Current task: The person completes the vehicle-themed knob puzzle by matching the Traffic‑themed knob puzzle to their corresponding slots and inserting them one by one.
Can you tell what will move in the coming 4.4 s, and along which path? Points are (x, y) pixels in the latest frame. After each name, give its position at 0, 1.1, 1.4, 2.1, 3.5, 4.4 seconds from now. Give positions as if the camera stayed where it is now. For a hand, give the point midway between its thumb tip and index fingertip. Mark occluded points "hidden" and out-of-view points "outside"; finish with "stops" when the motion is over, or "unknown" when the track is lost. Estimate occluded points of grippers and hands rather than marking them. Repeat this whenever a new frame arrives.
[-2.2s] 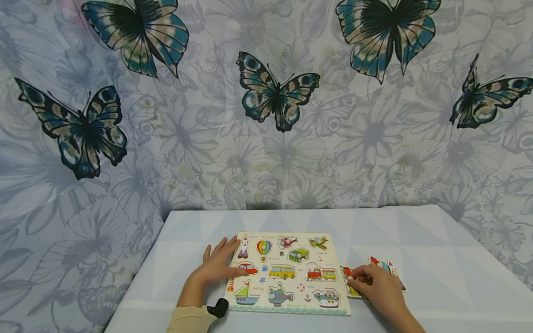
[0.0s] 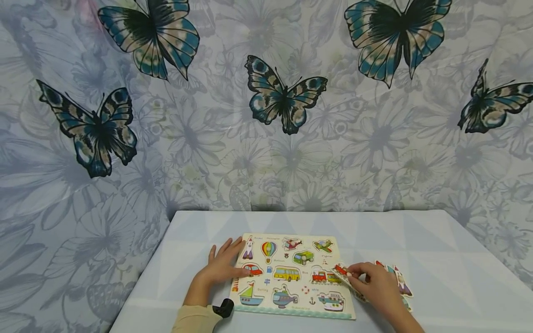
red train puzzle piece: (346, 277) (326, 276) stops
right hand: (348, 278) (327, 278) (326, 280) (325, 281) (326, 277) (366, 269)

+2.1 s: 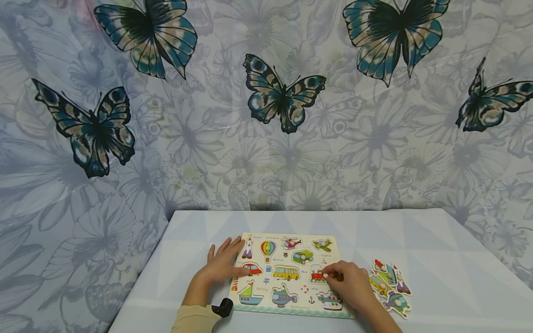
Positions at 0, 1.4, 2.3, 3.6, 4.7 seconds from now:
right hand: (324, 280) (325, 276) (365, 267) (389, 277) (390, 277)

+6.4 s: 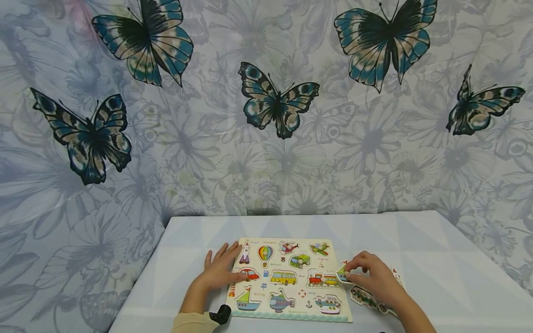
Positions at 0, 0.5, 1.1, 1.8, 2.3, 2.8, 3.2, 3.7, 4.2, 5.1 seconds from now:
sailboat puzzle piece: (346, 274) (329, 278) (293, 278) (262, 293) (248, 298) stops
right hand: (346, 276) (327, 280) (291, 284) (260, 297) (247, 301) (243, 303) stops

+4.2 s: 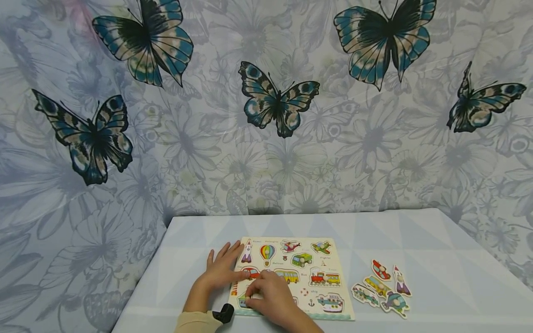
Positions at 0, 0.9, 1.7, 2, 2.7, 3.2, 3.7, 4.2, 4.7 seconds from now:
right hand: (244, 304) (244, 303) (282, 260) (304, 249) (350, 245) (378, 257) (383, 267) (379, 269) (377, 270)

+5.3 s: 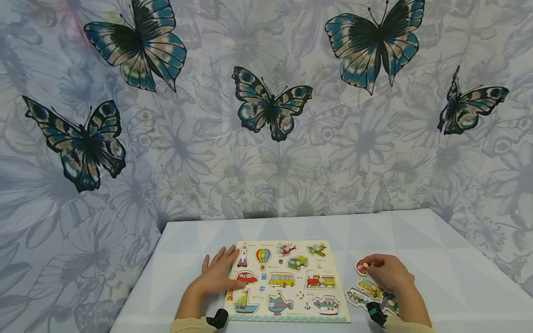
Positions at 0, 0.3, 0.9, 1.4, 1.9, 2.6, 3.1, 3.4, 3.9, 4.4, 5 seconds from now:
red car puzzle piece: (364, 267) (358, 262) (343, 255) (324, 254) (302, 262) (276, 268) (253, 273) (246, 277) stops
right hand: (365, 267) (361, 262) (346, 256) (326, 256) (303, 263) (276, 271) (254, 275) (247, 278) stops

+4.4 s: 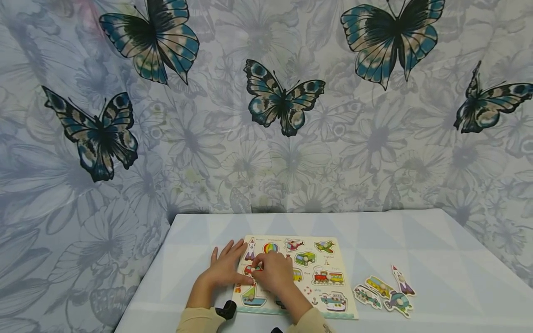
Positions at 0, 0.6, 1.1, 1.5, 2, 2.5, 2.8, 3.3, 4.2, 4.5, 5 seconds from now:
right hand: (253, 273) (252, 274) (253, 273) (254, 270) (279, 270) (316, 272) (341, 271) (371, 279) (378, 289) stops

